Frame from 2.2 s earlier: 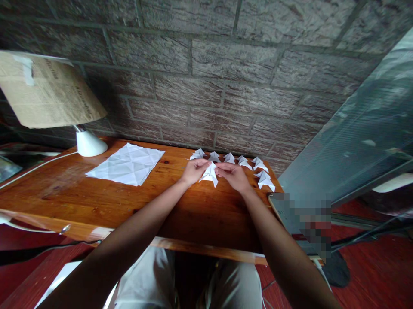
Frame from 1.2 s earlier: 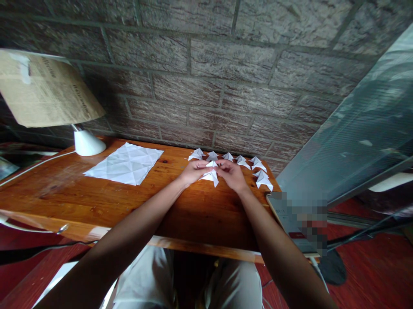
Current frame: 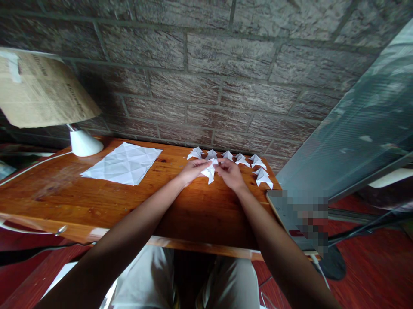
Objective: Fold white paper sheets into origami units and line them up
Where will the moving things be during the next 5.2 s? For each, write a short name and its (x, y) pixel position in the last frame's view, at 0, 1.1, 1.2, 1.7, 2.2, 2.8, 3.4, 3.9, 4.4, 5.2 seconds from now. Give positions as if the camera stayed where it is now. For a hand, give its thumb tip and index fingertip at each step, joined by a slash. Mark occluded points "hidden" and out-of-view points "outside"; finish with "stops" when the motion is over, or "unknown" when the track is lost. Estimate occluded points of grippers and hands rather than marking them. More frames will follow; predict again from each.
white origami unit: (210, 170) (208, 160) (208, 159) (206, 158) (205, 156) (209, 158) stops
left hand: (212, 162)/(212, 164) (209, 165)/(207, 158) (208, 164)/(207, 159) (211, 164)/(209, 157) (209, 162)/(207, 156) (212, 164)/(210, 157) (213, 165)/(210, 158) (213, 165)/(210, 160) stops

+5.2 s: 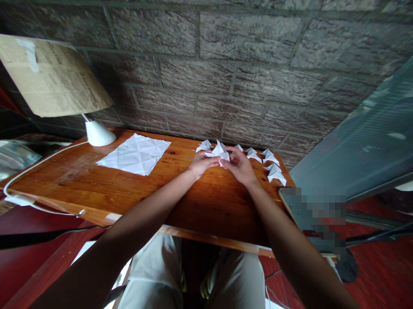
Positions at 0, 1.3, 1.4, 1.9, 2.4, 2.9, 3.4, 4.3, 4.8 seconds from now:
right hand: (221, 161)/(222, 152) (226, 154)/(225, 152) (226, 153)/(226, 152) (231, 150)/(230, 152) (229, 150)/(229, 149) (227, 152)/(225, 150) (225, 153)/(225, 156) (225, 154)/(224, 154) (218, 161)/(218, 158)

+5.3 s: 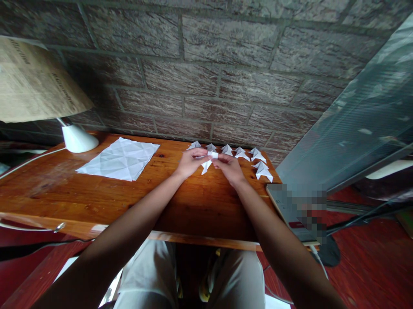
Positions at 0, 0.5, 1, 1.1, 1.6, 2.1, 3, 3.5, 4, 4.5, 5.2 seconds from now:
white origami unit: (208, 160) (208, 160) (208, 160) (208, 159) (208, 155) (210, 154) (208, 150) (228, 146) (246, 169) (245, 169) (242, 167)
left hand: (213, 157)/(209, 152) (211, 155)/(209, 153) (210, 151)/(210, 155) (209, 151)/(210, 155) (208, 151)/(207, 150) (211, 154)/(207, 150) (210, 156)/(208, 152) (214, 161)/(212, 156) (213, 159)/(212, 159) stops
right hand: (211, 159)/(211, 158) (210, 157)/(210, 158) (212, 154)/(213, 160) (213, 154)/(213, 160) (208, 160)/(208, 163) (210, 159)/(213, 165) (213, 154)/(213, 158) (227, 148)/(230, 153) (252, 172)/(249, 168) stops

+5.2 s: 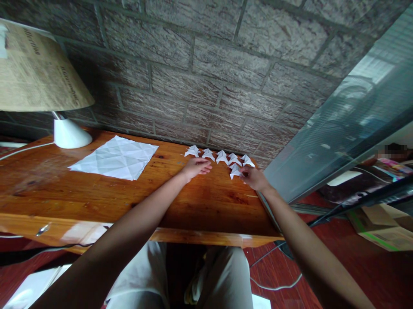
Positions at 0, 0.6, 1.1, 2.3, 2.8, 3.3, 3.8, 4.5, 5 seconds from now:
creased white paper sheet: (117, 157) (117, 157) (117, 157) (166, 126) (204, 158) (204, 158) (208, 168) (200, 175) (193, 184)
left hand: (213, 161)/(210, 163) (213, 161)/(210, 163) (198, 159)/(195, 159) (163, 137)/(162, 139) (190, 152)/(190, 150) (189, 157)/(189, 155) (182, 149)/(188, 156) (203, 161)/(203, 168) (205, 158)/(202, 164)
right hand: (242, 176)/(239, 172) (267, 186)/(263, 185) (273, 190)/(267, 187) (210, 160)/(211, 153) (223, 156)/(221, 154) (222, 160)/(220, 156) (231, 159)/(228, 161) (221, 159)/(219, 157) (211, 164)/(211, 164)

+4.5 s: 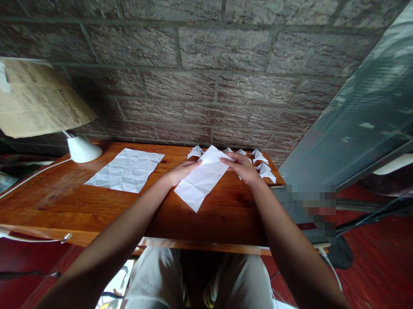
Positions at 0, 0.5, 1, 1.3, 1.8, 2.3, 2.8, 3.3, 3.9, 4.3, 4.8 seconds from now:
creased white paper sheet: (203, 178) (196, 188) (198, 184) (199, 184) (196, 185) (195, 184) (205, 171) (209, 161) (223, 152) (220, 154) (220, 153)
left hand: (203, 163)/(205, 170) (204, 160)/(204, 166) (197, 153)/(197, 163) (198, 154)/(198, 162) (197, 154)/(197, 158) (193, 151)/(194, 155) (205, 161)/(205, 166) (205, 162)/(206, 164) (204, 160)/(203, 170) (206, 164)/(205, 168) (207, 165)/(209, 167)
right hand: (222, 159)/(221, 157) (212, 165)/(212, 166) (214, 161)/(217, 166) (215, 160)/(218, 165) (212, 162)/(214, 165) (212, 162)/(214, 168) (223, 151)/(226, 161) (218, 156)/(217, 158) (227, 151)/(226, 153) stops

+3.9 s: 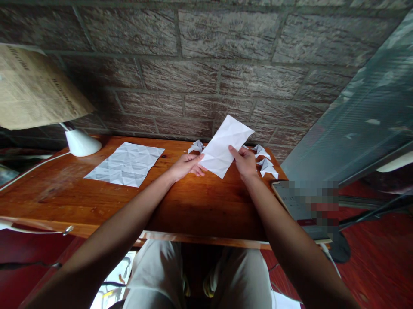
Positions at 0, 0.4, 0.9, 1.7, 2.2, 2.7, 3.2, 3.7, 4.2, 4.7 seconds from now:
creased white paper sheet: (225, 146) (222, 148) (221, 147) (201, 154) (202, 160) (198, 158) (193, 162) (199, 149) (205, 157) (209, 155)
left hand: (205, 155)/(204, 165) (207, 159)/(206, 162) (208, 160)/(211, 162) (200, 150)/(207, 150) (198, 146)/(201, 147) (186, 140)/(192, 138) (174, 136)/(186, 136) (187, 140)/(192, 138) (192, 143)/(199, 146) (195, 146)/(197, 146)
right hand: (229, 145)/(228, 148) (226, 148)/(225, 149) (227, 146)/(225, 149) (205, 163)/(201, 154) (205, 167)/(204, 170) (203, 168)/(204, 173) (201, 175)/(204, 181) (207, 164)/(207, 171) (216, 154)/(215, 160) (220, 150)/(218, 155)

